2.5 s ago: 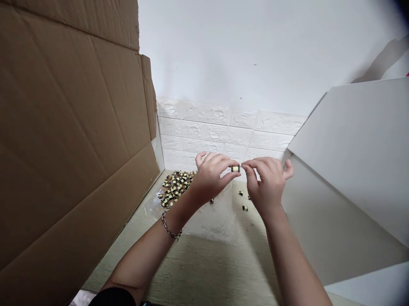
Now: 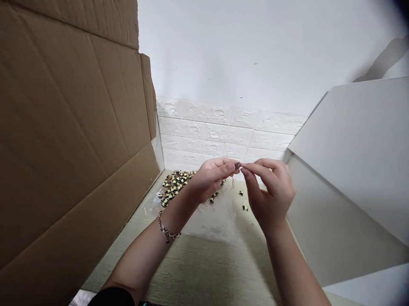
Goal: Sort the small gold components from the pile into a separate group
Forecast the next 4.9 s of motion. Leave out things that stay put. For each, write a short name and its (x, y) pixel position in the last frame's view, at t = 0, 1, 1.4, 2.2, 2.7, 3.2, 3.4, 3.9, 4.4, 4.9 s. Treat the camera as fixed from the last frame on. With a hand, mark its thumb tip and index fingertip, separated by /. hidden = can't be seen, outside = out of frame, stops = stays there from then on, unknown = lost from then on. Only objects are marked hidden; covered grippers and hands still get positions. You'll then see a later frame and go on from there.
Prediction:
small gold and black component: (237, 167) (237, 168) (236, 167) (227, 162) (229, 164) (232, 163) (232, 163) (233, 164) (236, 170) (234, 180)
left hand: (236, 166)/(241, 170) (239, 168)/(242, 170) (238, 168)/(239, 170) (229, 166)/(227, 159) (232, 167)/(229, 163) (237, 168)/(234, 162) (239, 169)/(236, 162) (232, 161)/(237, 167) (237, 167)/(236, 176) (237, 176)/(234, 185)
right hand: (245, 171)/(243, 166) (244, 172)/(241, 170) (242, 170)/(239, 171) (234, 167)/(232, 165) (238, 167)/(234, 168) (242, 164)/(238, 167) (240, 165)/(237, 169) (242, 165)/(241, 171) (245, 168)/(246, 174) (239, 175)/(239, 180)

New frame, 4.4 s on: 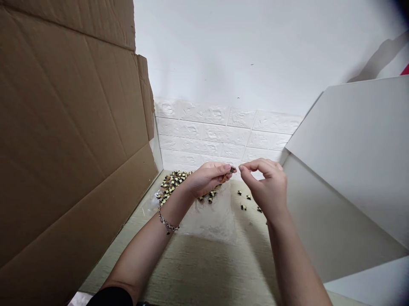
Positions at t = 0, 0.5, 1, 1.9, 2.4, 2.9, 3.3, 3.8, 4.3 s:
small gold and black component: (233, 170) (231, 179) (231, 180) (231, 164) (232, 164) stops
left hand: (233, 167)/(233, 176) (233, 176)/(231, 185) (233, 186)/(230, 190) (236, 167)/(233, 162) (237, 168)/(236, 161) (233, 162)/(238, 165) (229, 160)/(236, 169) (231, 161)/(237, 170) (232, 162)/(237, 166)
right hand: (241, 167)/(242, 174) (236, 174)/(236, 180) (233, 179)/(234, 185) (241, 164)/(239, 167) (240, 165)/(238, 168) (243, 165)/(239, 169) (243, 166)/(239, 170) (244, 168)/(239, 169) (242, 168)/(236, 167)

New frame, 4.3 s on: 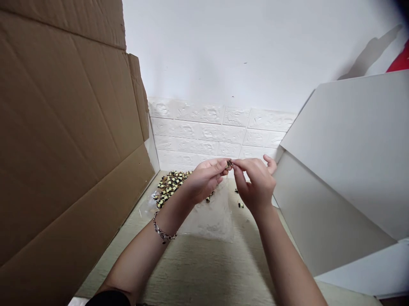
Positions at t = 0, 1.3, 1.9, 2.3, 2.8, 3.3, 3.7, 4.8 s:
small gold and black component: (229, 163) (228, 163) (225, 161) (227, 162) (230, 165) (229, 168) (240, 166) (229, 164)
left hand: (227, 160)/(232, 164) (227, 159)/(232, 165) (221, 157)/(229, 162) (223, 158)/(230, 165) (226, 160)/(235, 172) (228, 163)/(238, 170) (226, 157)/(239, 168) (231, 172)/(232, 159)
right hand: (237, 167)/(231, 166) (236, 165)/(231, 165) (243, 167)/(239, 167) (237, 162)/(234, 163) (237, 168)/(236, 169) (232, 168)/(229, 165) (248, 157)/(244, 160) (243, 158)/(242, 153)

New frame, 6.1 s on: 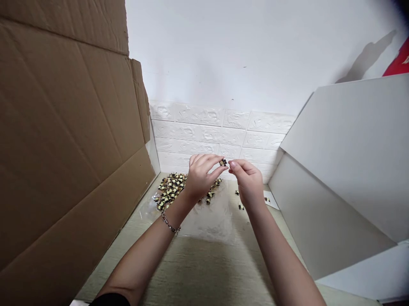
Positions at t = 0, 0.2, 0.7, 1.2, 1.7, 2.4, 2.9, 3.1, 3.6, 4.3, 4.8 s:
small gold and black component: (223, 162) (223, 163) (224, 164) (225, 165) (227, 165) (230, 168) stops
left hand: (226, 168)/(224, 160) (226, 168)/(224, 160) (227, 168)/(225, 161) (227, 168)/(226, 162) (228, 169)/(228, 163) (230, 172)/(230, 165) (231, 171)/(229, 162) (231, 171)/(228, 164) (230, 169)/(228, 163) (231, 172)/(229, 166) (231, 172)/(229, 167)
right hand: (231, 163)/(229, 164) (231, 163)/(229, 164) (234, 161)/(231, 164) (234, 162)/(231, 166) (245, 158)/(238, 158) (239, 160)/(234, 162) (235, 162)/(232, 163) (235, 161)/(233, 164) (234, 162)/(232, 165) (236, 163)/(235, 167) (237, 164)/(236, 169)

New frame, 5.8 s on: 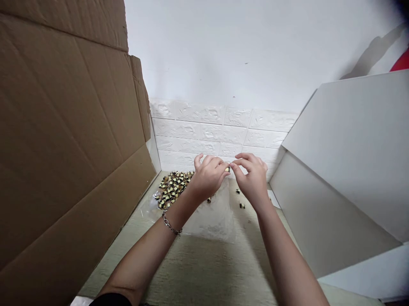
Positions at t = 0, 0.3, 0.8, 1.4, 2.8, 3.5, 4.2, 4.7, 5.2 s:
left hand: (227, 173)/(228, 169) (223, 172)/(223, 172) (220, 170)/(223, 168) (228, 169)/(233, 170) (229, 166)/(232, 170) (232, 168)/(233, 168) (225, 168)/(229, 160) (227, 167)/(227, 161) (232, 170)/(231, 163)
right hand: (233, 165)/(230, 167) (226, 168)/(225, 170) (226, 169)/(223, 169) (251, 161)/(245, 161) (234, 171)/(227, 169) (239, 165)/(234, 166) (234, 165)/(232, 177) (233, 171)/(236, 180) (237, 171)/(243, 181)

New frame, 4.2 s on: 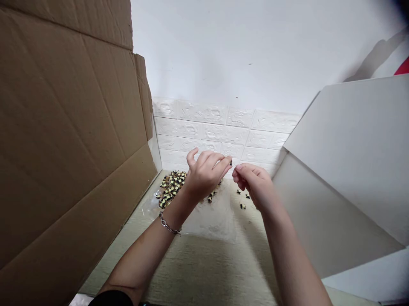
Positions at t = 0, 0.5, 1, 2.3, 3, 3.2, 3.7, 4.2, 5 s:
small gold and black component: (230, 162) (229, 163) (230, 165) (235, 178) (230, 167) (217, 157) (224, 161) (231, 166) (231, 164)
left hand: (227, 168)/(232, 160) (229, 167)/(229, 161) (234, 170)/(233, 163) (236, 176)/(240, 184) (232, 165)/(236, 169) (217, 153)/(223, 157) (223, 159)/(228, 162) (231, 164)/(235, 168) (232, 166)/(237, 166)
right hand: (236, 165)/(234, 177) (235, 171)/(238, 181) (239, 171)/(244, 182) (243, 171)/(248, 183) (242, 169)/(245, 180) (250, 165)/(253, 175) (248, 163)/(245, 164) (239, 167)/(234, 165) (238, 167)/(231, 164)

